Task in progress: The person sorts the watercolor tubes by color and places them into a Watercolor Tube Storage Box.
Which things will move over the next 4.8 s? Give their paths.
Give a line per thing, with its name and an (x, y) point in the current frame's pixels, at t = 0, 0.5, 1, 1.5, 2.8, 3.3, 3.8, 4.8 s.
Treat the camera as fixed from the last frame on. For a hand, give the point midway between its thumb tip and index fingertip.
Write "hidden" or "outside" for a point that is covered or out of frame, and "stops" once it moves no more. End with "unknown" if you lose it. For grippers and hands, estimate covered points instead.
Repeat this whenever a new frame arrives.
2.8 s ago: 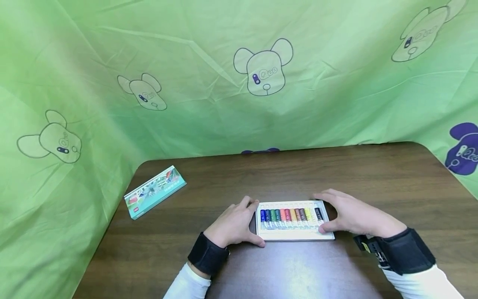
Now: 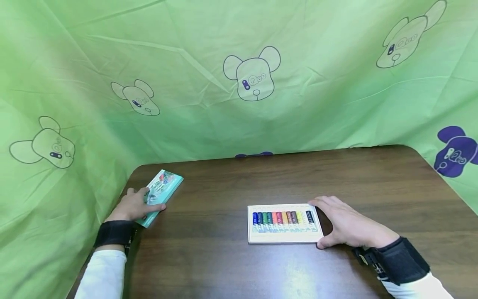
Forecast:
teal illustrated box sleeve: (158, 197) (164, 196) (166, 197) (175, 194) (179, 203) (171, 208) (174, 212) (194, 223)
left hand: (158, 199) (167, 202) (169, 202) (179, 202) (189, 207) (167, 214) (168, 218) (190, 229)

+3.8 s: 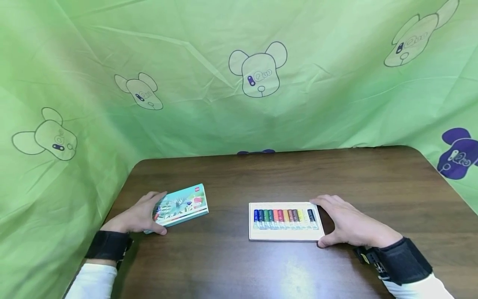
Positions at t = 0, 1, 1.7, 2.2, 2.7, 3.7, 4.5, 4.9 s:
teal illustrated box sleeve: (176, 208) (196, 219) (211, 224) (212, 225) (213, 225) (213, 226) (214, 227) (216, 228)
left hand: (170, 213) (191, 224) (206, 230) (207, 230) (207, 231) (208, 232) (211, 231) (213, 231)
right hand: (319, 224) (306, 225) (305, 225) (305, 225) (305, 226) (304, 229) (303, 232) (302, 233)

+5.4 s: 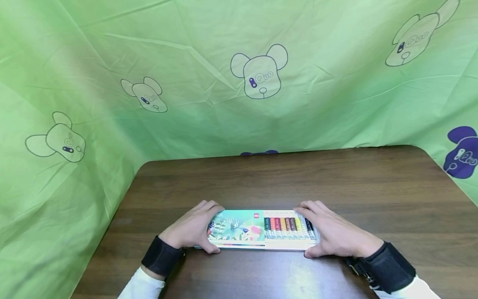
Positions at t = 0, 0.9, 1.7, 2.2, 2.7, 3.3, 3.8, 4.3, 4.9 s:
teal illustrated box sleeve: (230, 229) (233, 225) (236, 225) (236, 225) (236, 225) (241, 225) (246, 225) (252, 225) (253, 226)
left hand: (227, 232) (216, 228) (213, 228) (211, 228) (210, 227) (214, 228) (220, 228) (225, 228) (226, 229)
right hand: (304, 233) (315, 227) stops

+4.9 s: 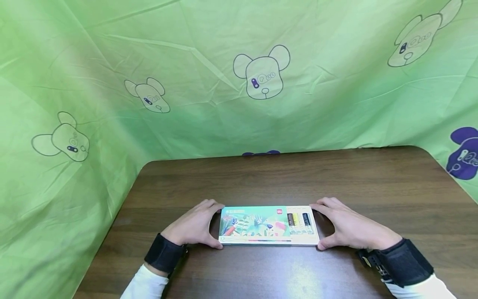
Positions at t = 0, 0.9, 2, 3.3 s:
teal illustrated box sleeve: (255, 225) (263, 225) (275, 225) (275, 226)
left hand: (228, 228) (235, 227) (243, 226) unknown

